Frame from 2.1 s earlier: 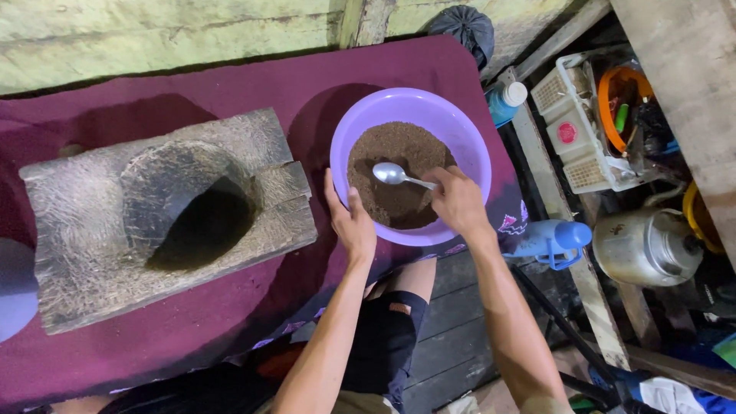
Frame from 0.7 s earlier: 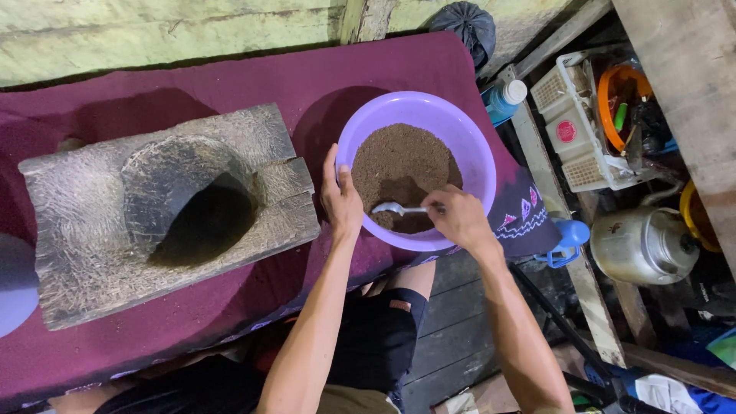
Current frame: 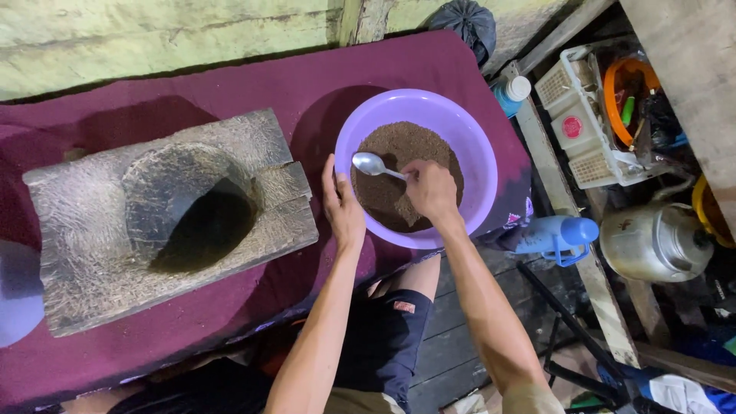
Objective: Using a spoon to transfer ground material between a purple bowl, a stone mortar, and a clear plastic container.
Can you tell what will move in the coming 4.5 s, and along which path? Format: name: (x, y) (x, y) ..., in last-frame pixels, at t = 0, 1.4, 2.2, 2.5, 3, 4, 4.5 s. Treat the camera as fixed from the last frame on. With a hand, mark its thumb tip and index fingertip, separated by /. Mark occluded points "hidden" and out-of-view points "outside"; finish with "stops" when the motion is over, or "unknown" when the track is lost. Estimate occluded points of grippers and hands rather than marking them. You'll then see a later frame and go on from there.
metal spoon: (386, 170) (392, 169) (404, 215) (420, 218) (434, 210) (416, 198) (424, 184)
left hand: (339, 175)/(330, 154) (339, 168)/(331, 147) (340, 171)/(332, 148) (340, 167)/(331, 144) (354, 177)/(326, 157) (351, 185)/(350, 147) (350, 186)/(348, 148)
right hand: (409, 177)/(404, 175) (414, 172)/(407, 170) (428, 207)/(423, 208) (447, 211)/(441, 213) (463, 207)/(451, 210) (440, 194)/(439, 193) (450, 183)/(448, 183)

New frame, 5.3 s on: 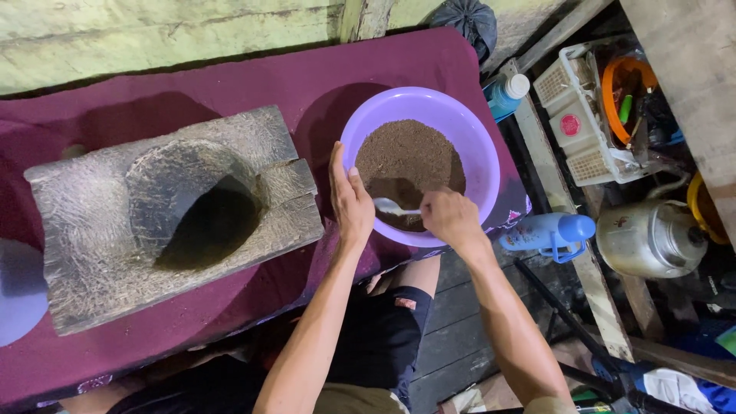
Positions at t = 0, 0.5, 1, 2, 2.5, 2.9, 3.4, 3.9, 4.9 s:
metal spoon: (403, 212) (397, 180) (440, 201) (433, 191) (451, 187) (418, 195) (451, 176) (412, 194) (402, 181)
left hand: (351, 169)/(341, 144) (352, 169)/(342, 144) (353, 170)/(343, 145) (359, 169)/(345, 144) (364, 175)/(351, 146) (364, 178)/(352, 149) (364, 175)/(352, 147) (363, 177)/(353, 150) (356, 180)/(335, 153)
right hand: (425, 209)/(424, 210) (421, 182)/(416, 184) (467, 198)/(465, 199) (462, 193)/(461, 190) (475, 194)/(477, 184) (439, 208)/(434, 203) (456, 194)/(460, 186) (426, 211)/(423, 206) (419, 192)/(414, 185)

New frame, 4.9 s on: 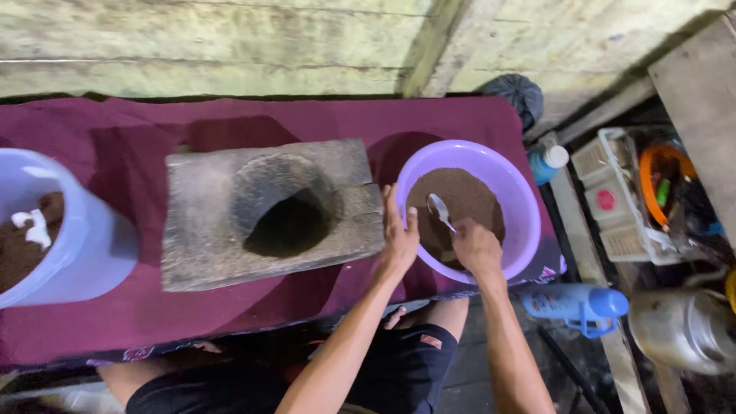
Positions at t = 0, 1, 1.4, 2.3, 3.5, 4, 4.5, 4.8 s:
metal spoon: (445, 221) (466, 215) (439, 188) (279, 180) outside outside outside outside
left hand: (409, 210)/(395, 184) (416, 261)/(423, 227) (204, 203)/(214, 181) (131, 212)/(130, 192) outside outside outside outside
right hand: (460, 232)/(455, 227) (482, 241)/(476, 226) (456, 218)/(450, 204) (299, 167)/(297, 176) outside outside outside outside

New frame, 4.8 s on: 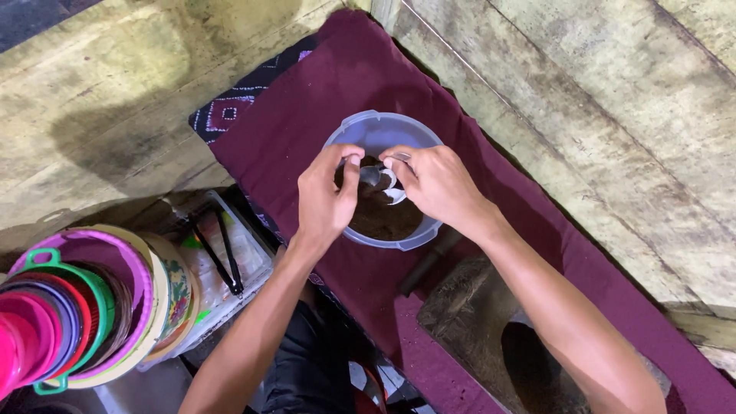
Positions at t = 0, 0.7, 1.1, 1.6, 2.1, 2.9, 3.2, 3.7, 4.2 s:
metal spoon: (379, 171) (396, 177) (395, 174) (388, 190) (377, 188) (391, 189) (392, 190) (387, 188) (385, 184)
right hand: (391, 162)/(381, 166) (408, 170)/(400, 174) (406, 174)/(395, 172) (399, 192)/(399, 197) (390, 183)/(377, 183) (386, 190)/(396, 209) (395, 180)/(400, 194) (386, 186)/(387, 200) (378, 191)/(381, 208)

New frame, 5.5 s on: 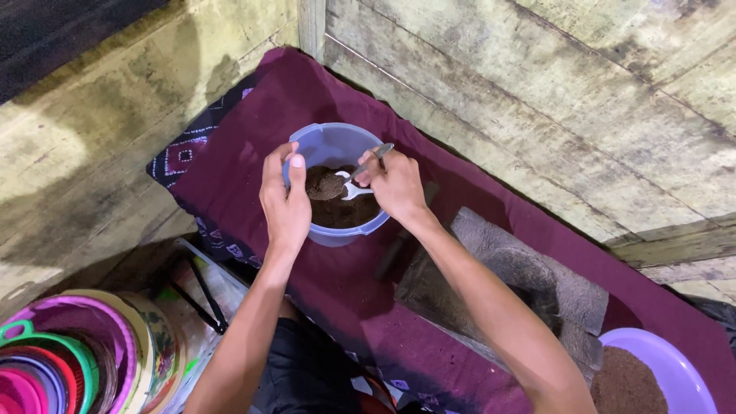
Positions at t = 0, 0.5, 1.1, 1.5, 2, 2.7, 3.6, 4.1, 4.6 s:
metal spoon: (355, 173) (376, 164) (438, 197) (537, 263) (597, 324) (547, 315) (534, 314) (539, 312) (542, 317)
left hand: (295, 158)/(295, 144) (274, 142)/(306, 137) (325, 173)/(369, 167) (421, 209)/(458, 212) (512, 253)/(518, 244) (513, 270)/(520, 262) stops
right hand: (367, 159)/(357, 172) (393, 150)/(381, 158) (462, 183)/(445, 190) (569, 253)/(548, 253) (630, 325)/(612, 322) (560, 328)/(553, 313) (544, 318)/(538, 314) (553, 323)/(546, 315) (561, 329)/(553, 319)

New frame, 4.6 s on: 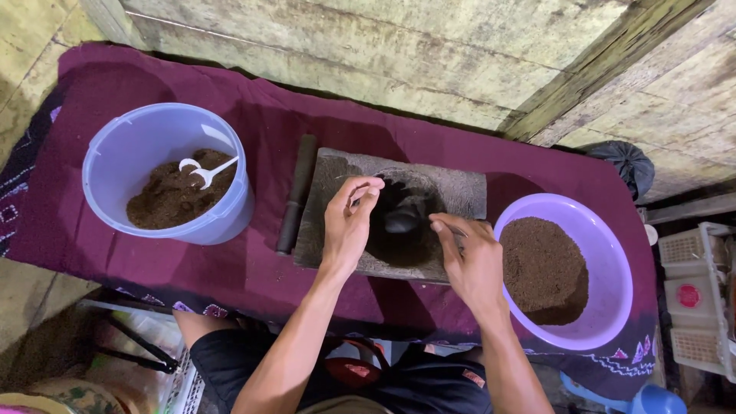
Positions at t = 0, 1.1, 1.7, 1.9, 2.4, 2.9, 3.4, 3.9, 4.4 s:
metal spoon: (422, 222) (265, 160) (169, 182) (183, 193) (192, 195) (183, 188) (190, 188) (189, 170) (208, 151)
left hand: (376, 189)/(382, 182) (98, 155)/(97, 144) (106, 166)/(106, 155) (106, 165)/(105, 156) (109, 166)/(110, 157) (101, 159)/(115, 160) (89, 157)/(118, 160) (88, 157)/(111, 160) (72, 156)/(108, 142)
right hand: (440, 225)/(432, 219) (295, 147)/(275, 168) (170, 175)/(173, 181) (185, 182)/(195, 192) (189, 177)/(200, 193) (182, 170)/(194, 190) (186, 170)/(196, 192) (205, 143)/(194, 158) (229, 116)/(215, 133)

